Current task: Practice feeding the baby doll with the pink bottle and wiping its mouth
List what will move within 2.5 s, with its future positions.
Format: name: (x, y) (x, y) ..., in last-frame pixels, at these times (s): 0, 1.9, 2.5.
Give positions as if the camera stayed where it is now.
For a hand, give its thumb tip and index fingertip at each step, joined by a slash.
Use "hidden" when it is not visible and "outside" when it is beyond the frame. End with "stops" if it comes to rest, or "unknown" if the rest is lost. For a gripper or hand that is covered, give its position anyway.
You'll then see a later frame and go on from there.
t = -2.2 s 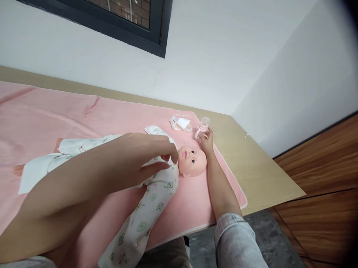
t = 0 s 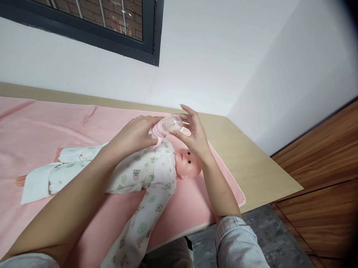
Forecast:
pink baby bottle: (159, 131) (101, 128) (110, 130)
clear bottle cap: (175, 123) (183, 141) (203, 144)
left hand: (155, 138)/(168, 123) (113, 129)/(95, 110) (183, 138)/(183, 134)
right hand: (172, 130)/(181, 104) (196, 135)/(200, 133) (190, 136)/(187, 139)

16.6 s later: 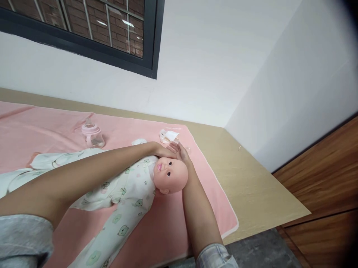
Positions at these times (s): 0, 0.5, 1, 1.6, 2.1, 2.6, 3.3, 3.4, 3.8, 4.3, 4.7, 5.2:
baby doll in white pajamas: (118, 186) (122, 184) (97, 184) stops
white wipe: (172, 136) (172, 136) (172, 136) (168, 146) (158, 142) (146, 147) (143, 143) (143, 144) (140, 152) (150, 170) stops
right hand: (179, 142)/(174, 144) (179, 140)/(174, 141) (179, 140)/(174, 140) (173, 143)/(175, 142) (163, 139)/(163, 132) (154, 139)/(152, 129) (143, 139)/(146, 127) (141, 140)/(144, 128) (167, 134)/(168, 125) (172, 150)/(175, 148) stops

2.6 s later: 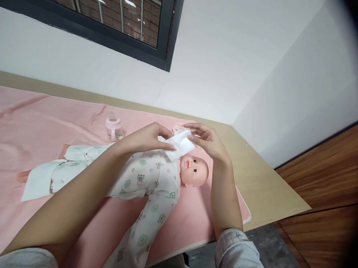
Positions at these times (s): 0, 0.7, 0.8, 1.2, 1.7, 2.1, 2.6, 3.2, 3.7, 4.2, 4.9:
white wipe: (180, 144) (180, 140) (180, 142) (176, 149) (180, 165) (182, 166) (181, 165) (181, 160) (184, 157) (185, 158) (188, 161)
left hand: (176, 149)/(175, 149) (184, 146)/(185, 143) (184, 145)/(185, 143) (182, 145)/(174, 148) (184, 164)/(176, 164) (183, 166)/(180, 167) (181, 164)/(177, 164) (181, 159)/(181, 161) (183, 158)/(185, 157) (182, 153)/(186, 157) (184, 158)/(190, 163)
right hand: (189, 137)/(184, 127) (180, 136)/(179, 124) (179, 138)/(177, 125) (193, 131)/(192, 122) (188, 145)/(190, 143) stops

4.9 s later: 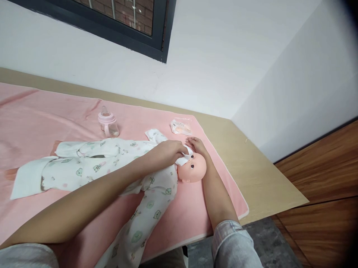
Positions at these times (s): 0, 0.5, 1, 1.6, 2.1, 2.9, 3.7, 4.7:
white wipe: (184, 156) (184, 153) (182, 160) (182, 160) (179, 160) (180, 155) (186, 153) (183, 140)
left hand: (180, 154)/(187, 159) (180, 150)/(185, 155) (178, 156)/(184, 159) (178, 161)/(183, 161) (177, 160)/(182, 160) (177, 154)/(181, 155) (177, 152)/(187, 158) (177, 144)/(183, 146)

